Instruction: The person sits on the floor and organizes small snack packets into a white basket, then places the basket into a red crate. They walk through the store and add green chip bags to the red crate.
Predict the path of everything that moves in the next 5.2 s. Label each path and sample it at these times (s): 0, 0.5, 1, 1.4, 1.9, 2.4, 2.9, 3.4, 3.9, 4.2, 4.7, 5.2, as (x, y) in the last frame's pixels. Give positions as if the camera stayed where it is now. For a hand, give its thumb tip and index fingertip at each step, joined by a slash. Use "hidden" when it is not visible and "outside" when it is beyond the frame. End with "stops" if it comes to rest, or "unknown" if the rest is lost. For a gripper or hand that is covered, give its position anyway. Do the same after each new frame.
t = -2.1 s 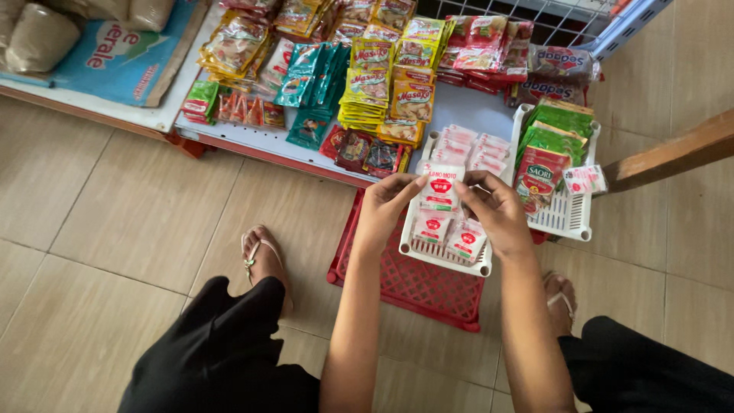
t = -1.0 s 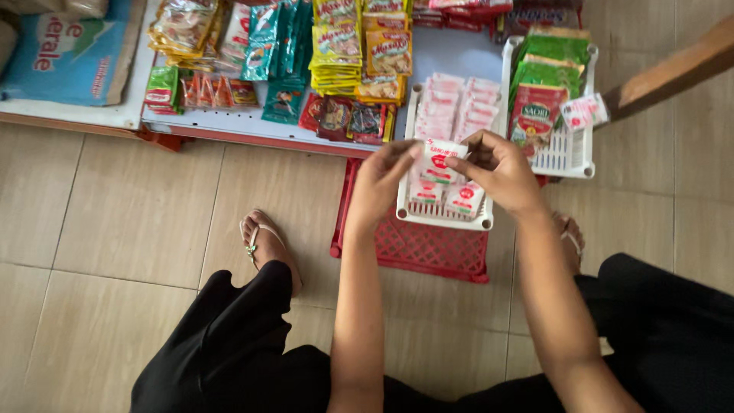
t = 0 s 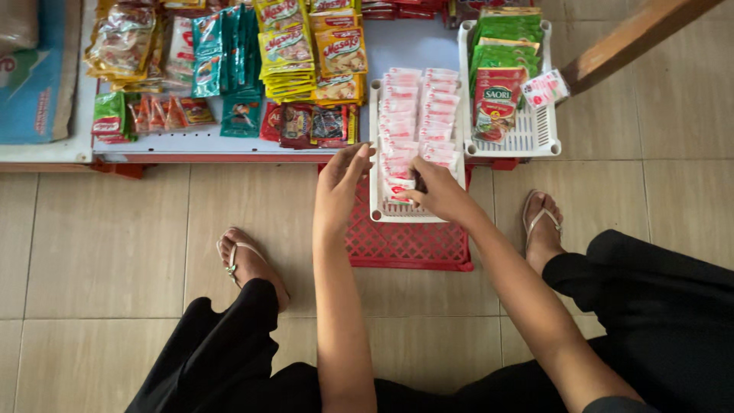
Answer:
small white and red seasoning sachet: (545, 89) (545, 89) (545, 89) (545, 89) (478, 97) (412, 142) (448, 142) (444, 165) (441, 169) (447, 171) (439, 187) (435, 189)
left hand: (363, 152)/(369, 145) (367, 152)/(373, 146) (390, 143)/(394, 136) (410, 144)/(414, 137) (381, 136)/(385, 125) (401, 158)/(389, 142) (409, 187)/(402, 164) (403, 194)/(394, 175) (405, 195)/(397, 170) (410, 198)/(404, 170) (401, 186)/(392, 177) (398, 183)/(398, 173)
right hand: (402, 193)/(413, 179) (397, 199)/(409, 168) (422, 170)/(435, 139) (516, 122)/(524, 115) (507, 110)/(504, 93) (439, 137)/(441, 102) (443, 153)/(448, 139) (436, 175)/(440, 148) (435, 178)/(439, 150) (440, 180)/(443, 153) (434, 198)/(434, 179) (438, 197)/(431, 175)

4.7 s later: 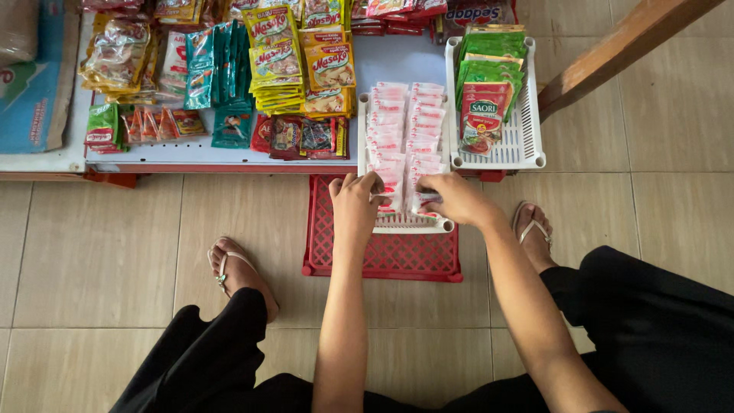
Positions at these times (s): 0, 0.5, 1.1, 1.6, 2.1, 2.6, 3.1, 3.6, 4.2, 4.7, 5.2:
small white and red seasoning sachet: (387, 197) (389, 201) (390, 203) (388, 203) (387, 202) (386, 198) (380, 165) (379, 150) (382, 135) stops
small white and red seasoning sachet: (427, 198) (423, 200) (421, 205) (424, 202) (423, 201) (422, 197) (415, 165) (413, 151) (415, 135) stops
white plastic basket of white sachets: (405, 161) (405, 161) (405, 161) (405, 161) (405, 161) (404, 158) (400, 124) (396, 109) (397, 95) (403, 88) (403, 88)
left hand: (388, 198)/(379, 190) (385, 195)/(385, 185) (386, 202)/(385, 186) (379, 205)/(377, 184) (365, 210)/(352, 194) (370, 217)/(358, 200) (365, 193)/(355, 177) (389, 193)/(373, 163) (382, 192)/(380, 147) (333, 195)/(333, 181) (313, 235)/(298, 245)
right hand: (421, 210)/(421, 191) (425, 209)/(419, 187) (426, 221)/(419, 170) (428, 217)/(425, 166) (452, 200)/(469, 195) (442, 206)/(447, 212) (430, 191)/(434, 183) (424, 184)/(435, 166) (433, 167)/(439, 147) (446, 197)/(446, 193) (433, 223)/(443, 215)

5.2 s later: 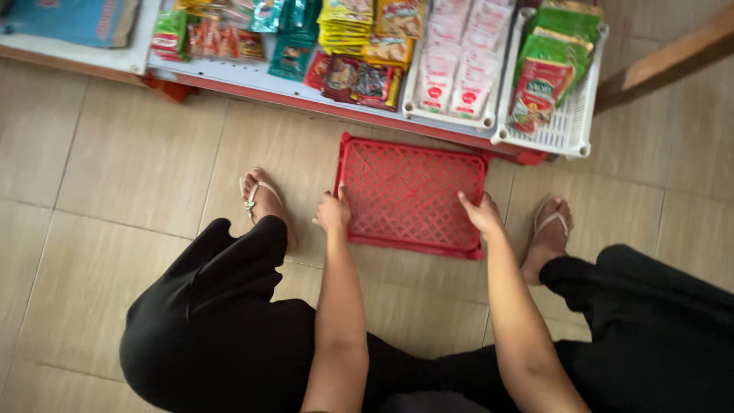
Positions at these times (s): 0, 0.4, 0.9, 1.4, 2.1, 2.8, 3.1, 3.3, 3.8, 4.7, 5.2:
red plastic crate: (411, 196) (417, 197) (453, 138) (470, 112) outside (83, 36) outside hidden hidden hidden hidden
left hand: (342, 181)/(325, 190) (306, 161)/(313, 178) (255, 118)/(282, 117) (336, 95)/(252, 9) (372, 121)/(345, 69) (208, 172)/(190, 141) outside unknown
right hand: (460, 193)/(470, 189) (495, 178)/(509, 183) (637, 142)/(591, 123) (620, 83)/(619, 89) (446, 34)/(440, 45) (281, 75)/(289, 81) outside unknown

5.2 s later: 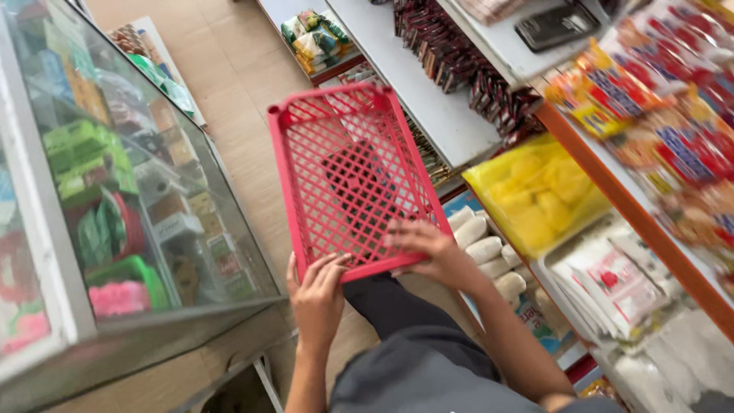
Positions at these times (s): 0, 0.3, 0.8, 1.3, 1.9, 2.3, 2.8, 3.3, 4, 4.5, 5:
red plastic crate: (356, 181) (298, 73) outside outside outside outside outside outside outside outside outside
orange checked cloth: (491, 8) (491, 8) (482, 4) outside outside outside outside outside outside outside outside
left hand: (343, 278)/(347, 269) (291, 169)/(294, 157) (226, 39)/(227, 29) outside outside outside outside outside outside outside outside
right hand: (398, 276)/(385, 242) (401, 78)/(405, 35) (458, 12)/(471, 8) outside outside outside outside outside outside outside outside

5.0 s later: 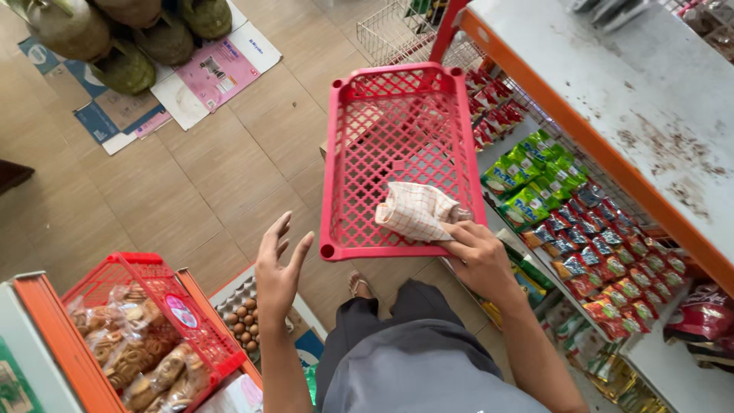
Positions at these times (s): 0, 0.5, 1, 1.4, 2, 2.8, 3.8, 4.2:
red plastic crate: (401, 163) (295, 93) outside outside outside outside outside outside
orange checked cloth: (419, 211) (344, 155) (310, 10) outside outside outside (410, 9) (410, 9)
left hand: (310, 236)/(287, 211) (248, 149)/(241, 133) (178, 32)/(163, 17) outside outside outside outside outside
right hand: (447, 256)/(441, 241) (357, 170)/(344, 150) outside outside outside outside outside outside

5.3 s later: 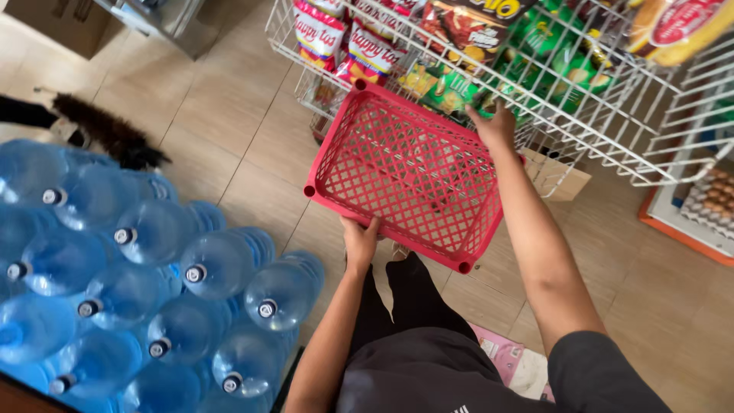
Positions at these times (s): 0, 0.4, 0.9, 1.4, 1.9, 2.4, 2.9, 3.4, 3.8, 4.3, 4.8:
red plastic crate: (411, 176) (393, 191) (306, 250) (268, 295) (261, 305) (225, 316) (233, 286) (271, 258) (258, 290) (261, 284) (249, 294)
green chip bag: (501, 103) (452, 82) (332, 164) (278, 278) (269, 282) (242, 293) (250, 269) (283, 245) (278, 274) (287, 267) (273, 264)
left hand: (376, 217)/(354, 209) (356, 231)/(332, 225) (290, 304)/(253, 306) (268, 355)/(232, 363) (263, 365)/(227, 372) (241, 376)/(218, 387) (228, 384)/(201, 401) outside (192, 394)/(183, 384) (198, 385)/(199, 383) (215, 378)/(211, 376)
right hand: (467, 107)/(495, 101) (460, 104)/(463, 93) (339, 183)/(344, 177) (266, 321)/(230, 308) (253, 325)/(217, 300) (288, 259)/(285, 207) (311, 211)/(299, 173) (316, 192)/(302, 154) (311, 194)/(294, 157) (314, 193)/(308, 162) (275, 324)/(234, 308)

